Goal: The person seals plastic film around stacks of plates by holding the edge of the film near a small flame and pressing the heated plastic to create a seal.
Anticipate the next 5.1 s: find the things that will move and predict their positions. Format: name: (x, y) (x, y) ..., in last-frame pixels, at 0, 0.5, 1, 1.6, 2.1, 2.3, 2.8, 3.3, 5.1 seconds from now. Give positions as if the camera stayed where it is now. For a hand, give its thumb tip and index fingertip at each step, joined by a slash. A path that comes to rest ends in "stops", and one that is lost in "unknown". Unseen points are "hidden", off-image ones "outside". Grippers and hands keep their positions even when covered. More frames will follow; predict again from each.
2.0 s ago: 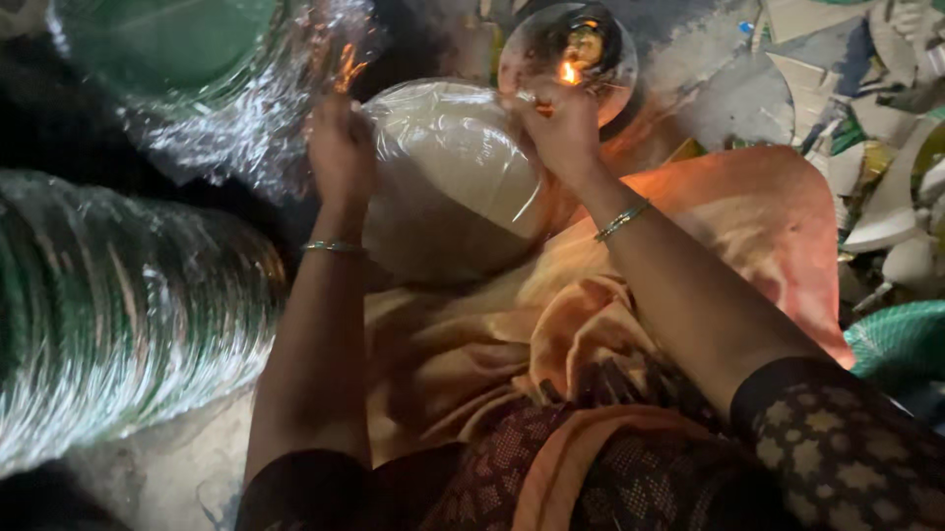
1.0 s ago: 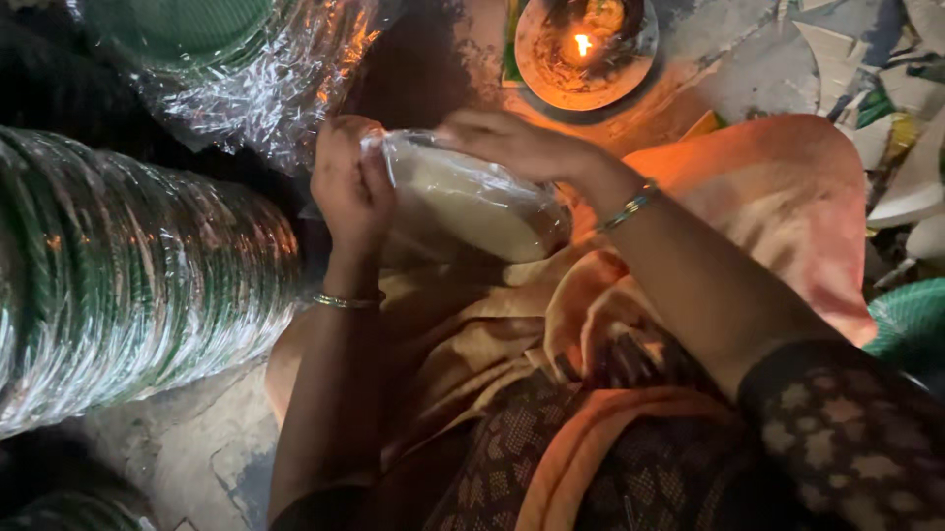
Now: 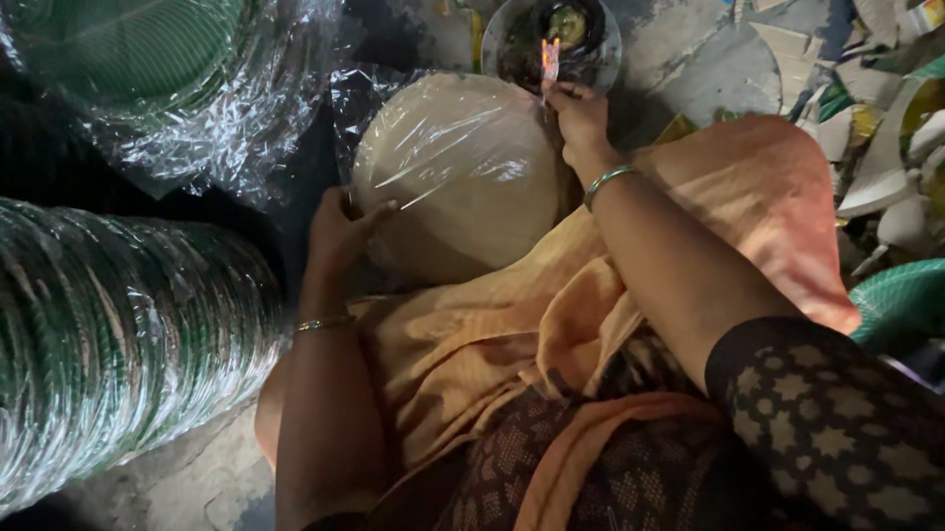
plastic-wrapped stack of green paper plates: (461, 177) (403, 198) (394, 158) (436, 246) (368, 138) (413, 172) (468, 166) (410, 175) outside
left hand: (390, 208)/(359, 200) (327, 203)/(294, 176) (369, 246)/(338, 202) (263, 278)/(258, 280) (235, 167)/(220, 146) (293, 148)/(289, 144) (365, 139)/(366, 141) (324, 124)/(327, 106) outside
right hand: (544, 85)/(546, 89) (499, 153)/(504, 137) (496, 169)/(493, 160) (584, 189)/(598, 191) (499, 89)/(495, 105) (491, 84)/(503, 89) (539, 84)/(551, 77) (471, 143)/(460, 121) outside

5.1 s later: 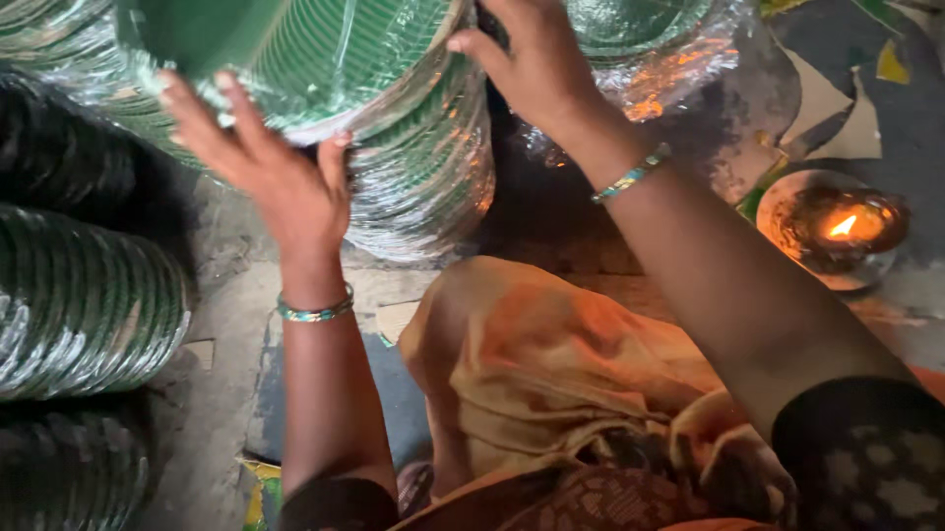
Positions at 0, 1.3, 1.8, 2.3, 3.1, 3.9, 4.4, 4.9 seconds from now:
plastic-wrapped stack of green paper plates: (292, 30) (389, 26) (389, 26) (389, 26) hidden hidden hidden hidden
plastic-wrapped stack of green paper plates: (635, 15) hidden (684, 180) (665, 206) (704, 191) (698, 212) (719, 241) (709, 225)
right hand: (442, 43)/outside (786, 164)/(796, 128) (908, 138)/(889, 146) (748, 275)/(767, 268) (810, 265)/(806, 267) (867, 183)/(862, 196) (861, 239)/(870, 239) (827, 233)/(835, 216)

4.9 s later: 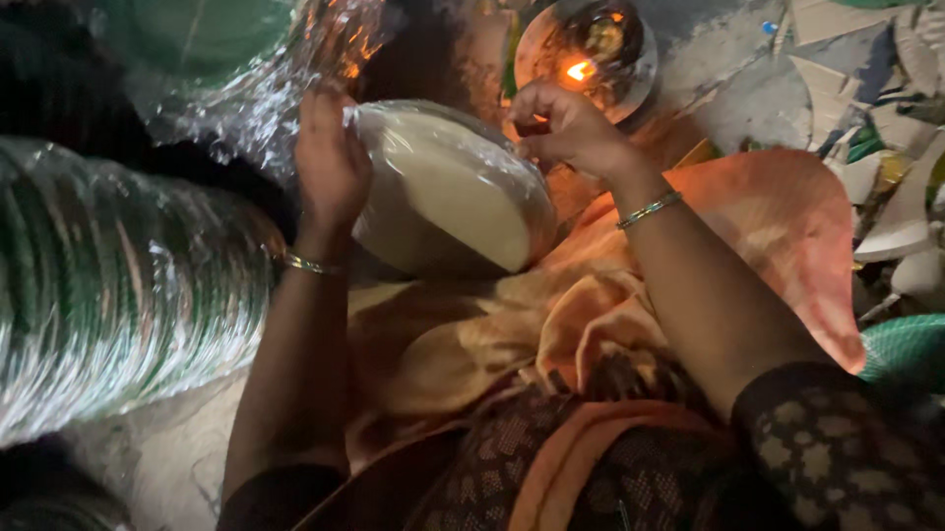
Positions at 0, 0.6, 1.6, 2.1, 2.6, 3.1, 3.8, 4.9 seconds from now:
plastic-wrapped stack of green paper plates: (446, 189) (453, 213) (435, 195) (397, 130) (438, 129) (488, 203) (450, 154) (444, 162)
left hand: (346, 130)/(346, 98) (304, 168)/(326, 161) (365, 197)/(345, 170) (402, 237)/(381, 201) (391, 243)/(374, 240) (213, 246)/(208, 233) (329, 136)/(330, 130) (329, 78)/(335, 77)
right hand: (521, 142)/(521, 120) (388, 161)/(388, 156) (539, 149)/(543, 140) (536, 105)/(529, 90) (552, 180)/(555, 190) (585, 118)/(599, 142) (542, 86)/(537, 80) (539, 150)/(524, 126)

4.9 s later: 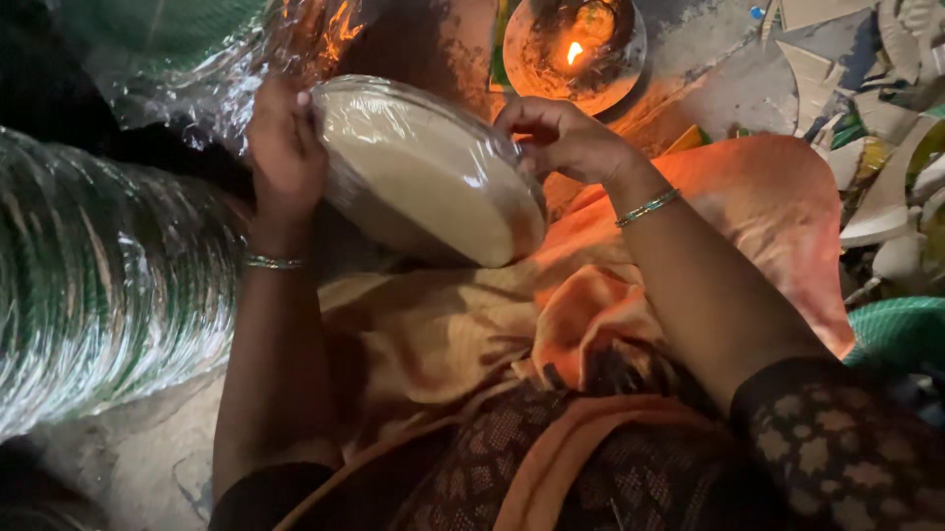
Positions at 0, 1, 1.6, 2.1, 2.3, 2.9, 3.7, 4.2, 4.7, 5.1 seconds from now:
plastic-wrapped stack of green paper plates: (428, 171) (474, 162) (432, 153) outside outside outside outside outside hidden hidden
plastic-wrapped stack of green paper plates: (162, 15) (162, 15) (162, 15) (162, 15) (162, 15) (162, 15) (214, 32) (328, 148) (422, 150) (406, 139)
left hand: (303, 93)/(310, 91) (387, 188)/(375, 199) (306, 158)/(280, 135) outside outside (128, 192)/(28, 144) unknown
right hand: (521, 165)/(506, 140) (560, 75)/(553, 84) (539, 112)/(531, 97) outside outside (222, 153)/(190, 117) (384, 100)/(377, 68) (480, 47)/(484, 44) (502, 159)/(525, 123) (488, 179)/(502, 189)

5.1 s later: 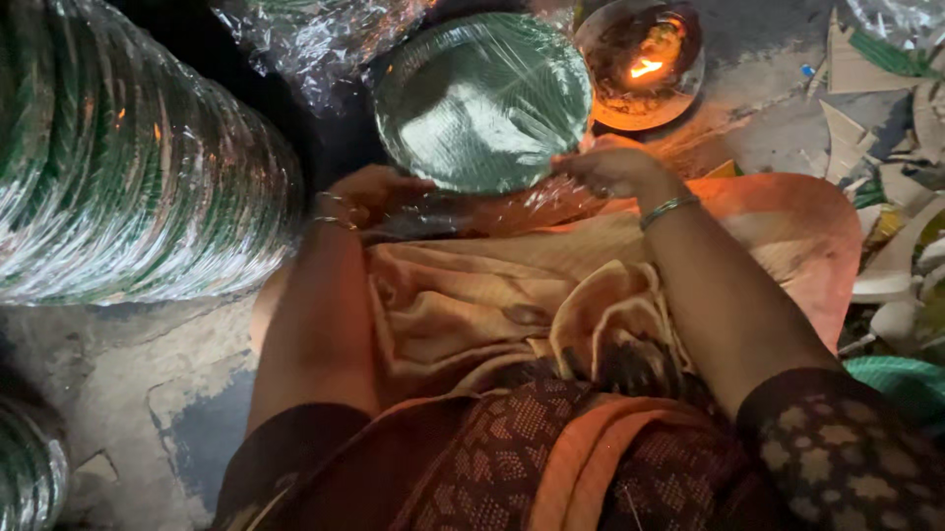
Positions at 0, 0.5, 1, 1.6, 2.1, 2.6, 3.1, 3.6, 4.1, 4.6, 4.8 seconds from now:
plastic-wrapped stack of green paper plates: (483, 103) (488, 126) outside (504, 130) (531, 132) (503, 152) (524, 156) (527, 153) (490, 143) (470, 91) (479, 93)
left hand: (423, 186)/(429, 190) (380, 189)/(379, 174) (326, 28)/outside (440, 20)/(435, 16) (479, 20)/(474, 10) (422, 84)/(423, 73) (353, 67)/(383, 92) (456, 155)/(432, 137) (417, 125)/(396, 117) (445, 182)/(425, 123) (430, 180)/(416, 115)
right hand: (556, 160)/(564, 174) (647, 147)/(650, 136) (581, 58)/(569, 71) (591, 79)/(590, 74) (631, 81)/(646, 77) (494, 105)/(496, 98) (540, 75)/(547, 64) (623, 101)/(622, 102) (602, 108)/(602, 105) (625, 66)/(606, 72) (562, 135)/(570, 129)

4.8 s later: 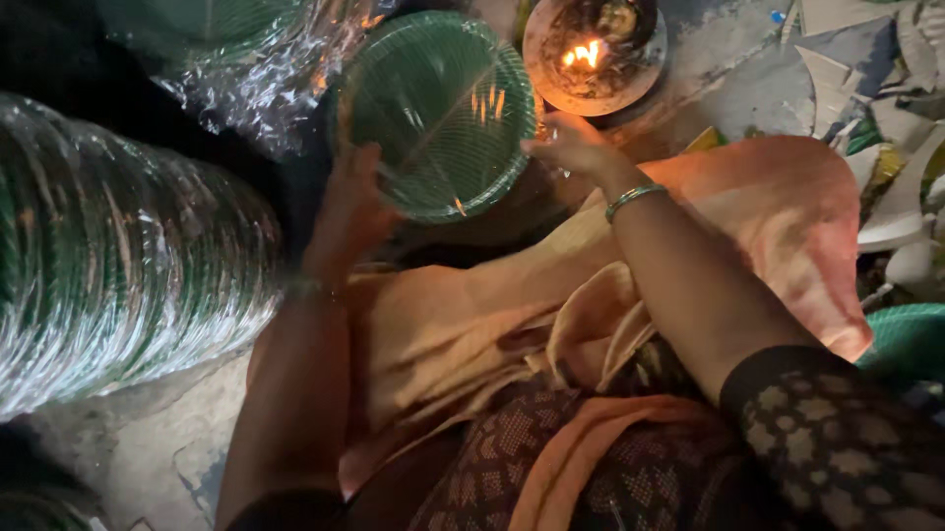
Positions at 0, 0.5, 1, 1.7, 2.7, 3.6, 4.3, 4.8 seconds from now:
plastic-wrapped stack of green paper plates: (434, 117) (440, 126) (390, 11) (499, 140) (459, 165) (465, 115) outside outside
left hand: (403, 209)/(377, 150) (371, 204)/(363, 206) (236, 83)/(226, 69) (395, 99)/(394, 97) (451, 105)/(446, 91) (388, 113)/(370, 89) outside (3, 236)/outside
right hand: (528, 139)/(536, 131) (579, 171)/(576, 167) (558, 45)/(555, 55) (586, 71)/(586, 63) (481, 102)/(473, 90) (586, 55)/(586, 54) outside (51, 63)/(19, 32)

